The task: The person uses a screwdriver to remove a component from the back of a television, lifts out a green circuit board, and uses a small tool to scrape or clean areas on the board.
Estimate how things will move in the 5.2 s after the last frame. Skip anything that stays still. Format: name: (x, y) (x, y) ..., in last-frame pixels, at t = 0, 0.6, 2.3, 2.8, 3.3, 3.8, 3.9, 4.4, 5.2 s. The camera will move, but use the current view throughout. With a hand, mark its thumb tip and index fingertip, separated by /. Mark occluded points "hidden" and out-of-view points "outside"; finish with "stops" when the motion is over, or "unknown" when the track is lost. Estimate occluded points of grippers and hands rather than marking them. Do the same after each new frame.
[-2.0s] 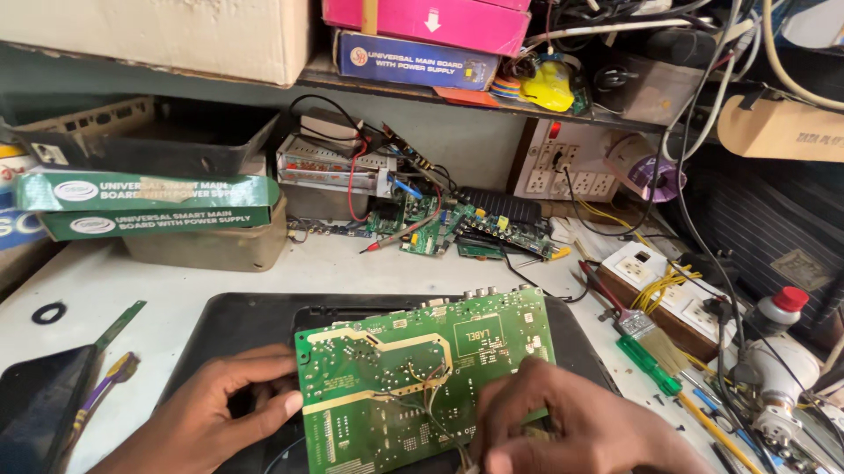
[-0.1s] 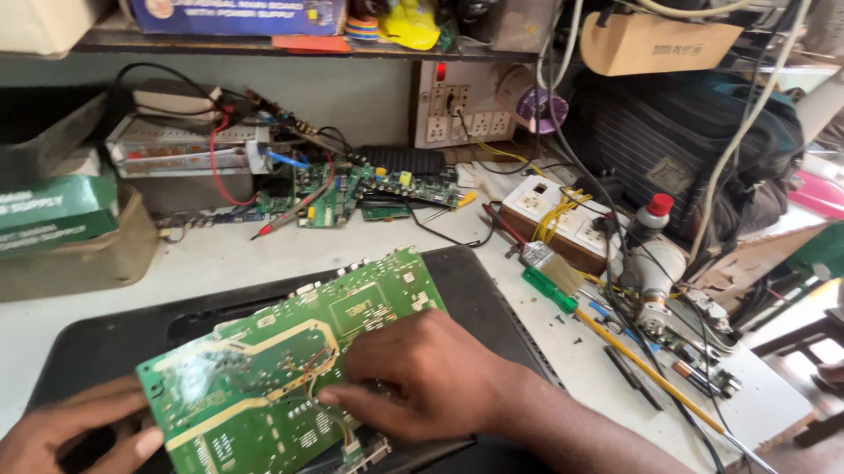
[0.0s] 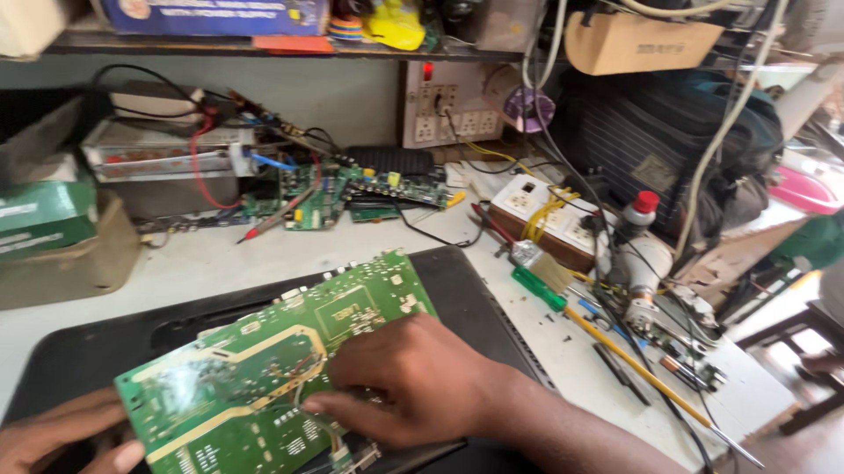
green circuit board: (283, 371) (269, 371) hidden hidden hidden hidden hidden hidden (313, 385)
red-handled paintbrush: (525, 254) (525, 254) (525, 254) (568, 232) (571, 257) (555, 284) (553, 280) hidden hidden
right hand: (321, 411)/(367, 405) (297, 421)/(338, 410) (568, 302)/(559, 285) (606, 236)/(595, 227) (612, 273)/(605, 258) (568, 318)/(559, 310) (564, 313)/(555, 302) (489, 258)/(472, 244) (476, 260)/(465, 252)

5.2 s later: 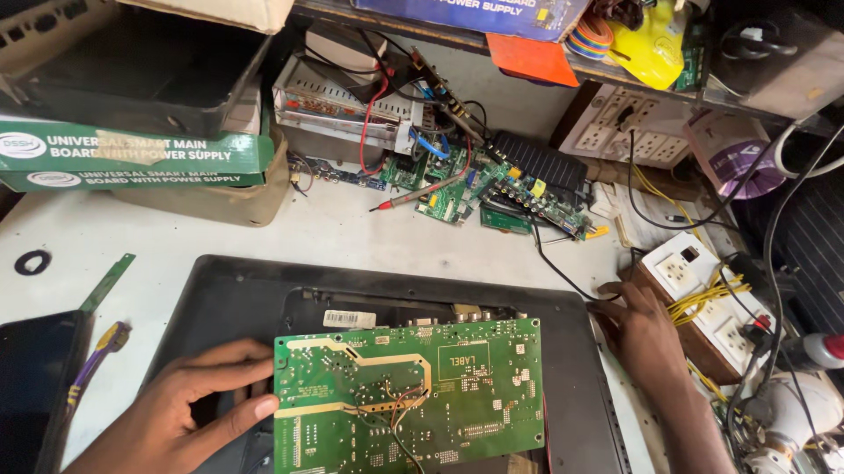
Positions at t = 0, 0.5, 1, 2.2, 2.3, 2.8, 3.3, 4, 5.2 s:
green circuit board: (409, 395) (408, 403) (397, 415) (420, 409) (422, 408) (419, 402) (415, 402) (418, 414) (398, 423)
left hand: (272, 404)/(290, 371) (269, 407)/(285, 365) (249, 424)/(263, 382) (287, 415)/(305, 363) (286, 413)/(305, 363) (282, 407)/(297, 362) (283, 400)/(274, 373) (333, 337)/(337, 328) (278, 411)/(304, 367)
right hand: (603, 318)/(593, 303) (608, 323)/(600, 304) (575, 359)/(577, 353) (564, 354)/(570, 343) (565, 352)/(571, 340) (555, 360)/(556, 346) (547, 362)/(548, 347) (521, 372)/(523, 361) (441, 413)/(451, 410)

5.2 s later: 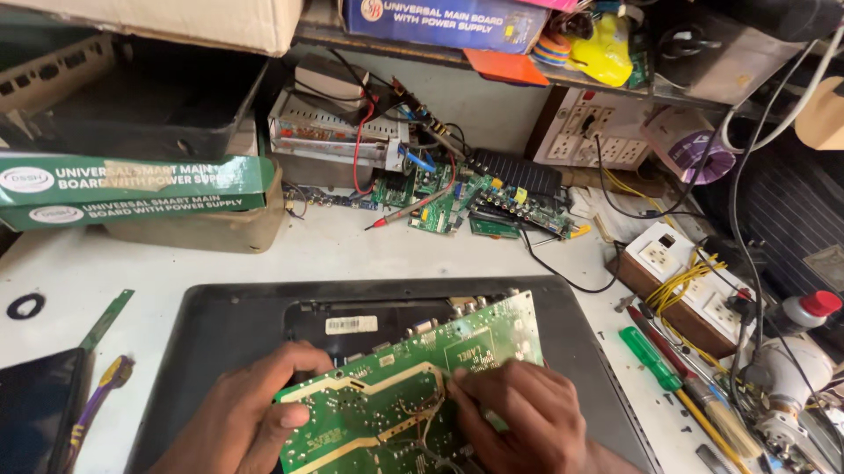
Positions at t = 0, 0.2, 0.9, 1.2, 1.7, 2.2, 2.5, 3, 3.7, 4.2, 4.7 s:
small metal scraper blade: hidden (435, 369) (417, 402) (415, 400) (400, 421) (393, 412) (394, 416) (399, 413) (395, 417) (350, 418) (352, 411)
left hand: (302, 403)/(318, 369) (305, 397)/(317, 374) (311, 386)/(318, 365) (308, 386)/(314, 361) (312, 388)/(315, 366) (315, 388)/(316, 367) (319, 396)/(318, 372) (319, 396)/(320, 369) (319, 396)/(319, 372) (320, 397)/(319, 367) (300, 407)/(318, 372)
right hand: (454, 385)/(464, 377) (445, 377)/(454, 369) (435, 414)/(437, 401) (435, 413)/(437, 398) (419, 441)/(414, 420) (411, 453)/(402, 417) (417, 462)/(406, 424) (421, 460)/(410, 419) (416, 456)/(405, 426) outside/(366, 428) (375, 459)/(365, 416)

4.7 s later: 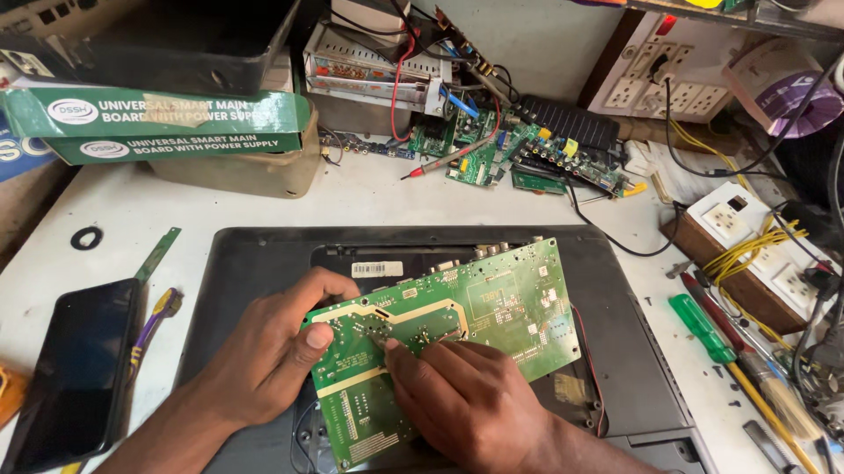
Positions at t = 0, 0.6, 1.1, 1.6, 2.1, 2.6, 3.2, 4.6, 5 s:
small metal scraper blade: (381, 338) (384, 337) (382, 341) (370, 349) (368, 344) (368, 348) (356, 371) (362, 355) (355, 376)
left hand: (331, 328)/(350, 301) (333, 326)/(353, 304) (331, 331)/(352, 301) (309, 352)/(352, 301) (307, 369)/(354, 300) (306, 373)/(354, 300) (307, 373)/(357, 303) (306, 375)/(356, 306) (306, 379)/(354, 301)
right hand: (403, 385)/(394, 343) (412, 392)/(396, 345) (415, 410)/(396, 355) (403, 408)/(386, 353) (401, 409)/(381, 352) (405, 412)/(390, 360) (394, 425)/(383, 399) (401, 415)/(380, 372) (397, 443)/(376, 401)

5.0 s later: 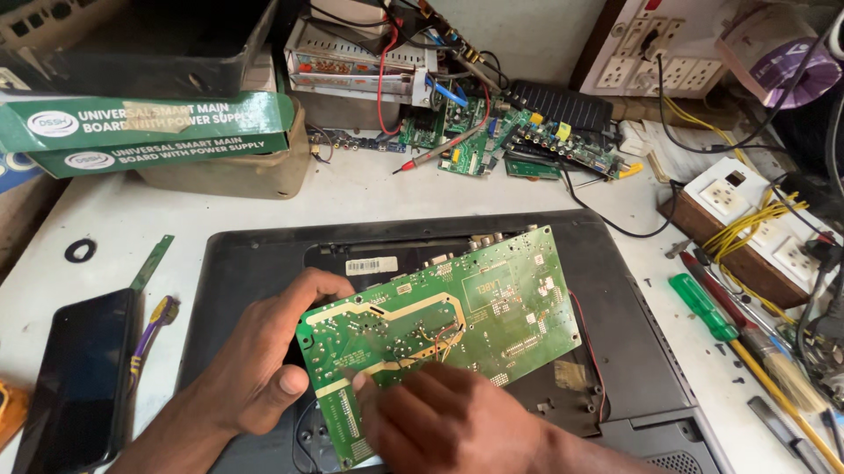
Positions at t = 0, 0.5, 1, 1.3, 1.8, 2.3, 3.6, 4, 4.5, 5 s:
green circuit board: (438, 341) (442, 340) (442, 340) (443, 338) (446, 336) (439, 352) (428, 358) stops
small metal scraper blade: (351, 374) (357, 360) (362, 353) (358, 367) (366, 348) (356, 384) (350, 364) stops
left hand: (295, 379)/(347, 299) (301, 376)/(348, 302) (300, 375)/(347, 299) (303, 375)/(349, 298) (308, 370)/(350, 293) (301, 384)/(353, 300) (288, 391)/(344, 303) (289, 397)/(345, 305) stops
right hand: (396, 438)/(373, 397) (396, 413)/(380, 383) (396, 405)/(383, 380) (402, 430)/(379, 388) (396, 392)/(386, 373) (397, 432)/(373, 397) (392, 424)/(367, 386) (391, 423)/(364, 377) (395, 423)/(370, 371) (396, 420)/(371, 378)

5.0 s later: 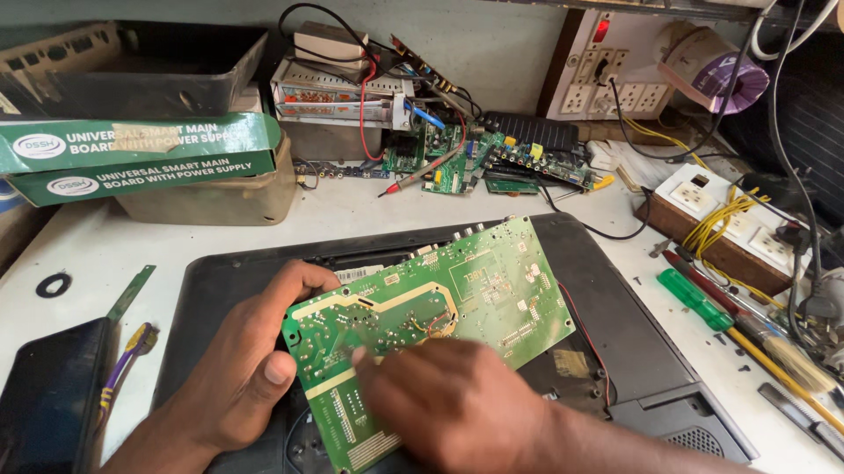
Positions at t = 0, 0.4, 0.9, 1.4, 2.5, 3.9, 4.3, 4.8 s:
small metal scraper blade: (348, 350) (345, 360) (347, 345) (347, 336) (343, 348) (335, 361) (362, 330) (402, 303)
left hand: (280, 365)/(337, 294) (286, 365)/(333, 289) (286, 360)/(332, 289) (287, 362)/(334, 292) (277, 365)/(327, 295) (275, 370)/(330, 298) (277, 366)/(330, 298) (327, 352)/(331, 293)
right hand: (397, 414)/(366, 366) (391, 426)/(361, 373) (395, 416)/(364, 358) (384, 406)/(360, 350) (392, 415)/(360, 359) (381, 422)/(352, 376) (394, 392)/(377, 340) (419, 314)/(419, 300)

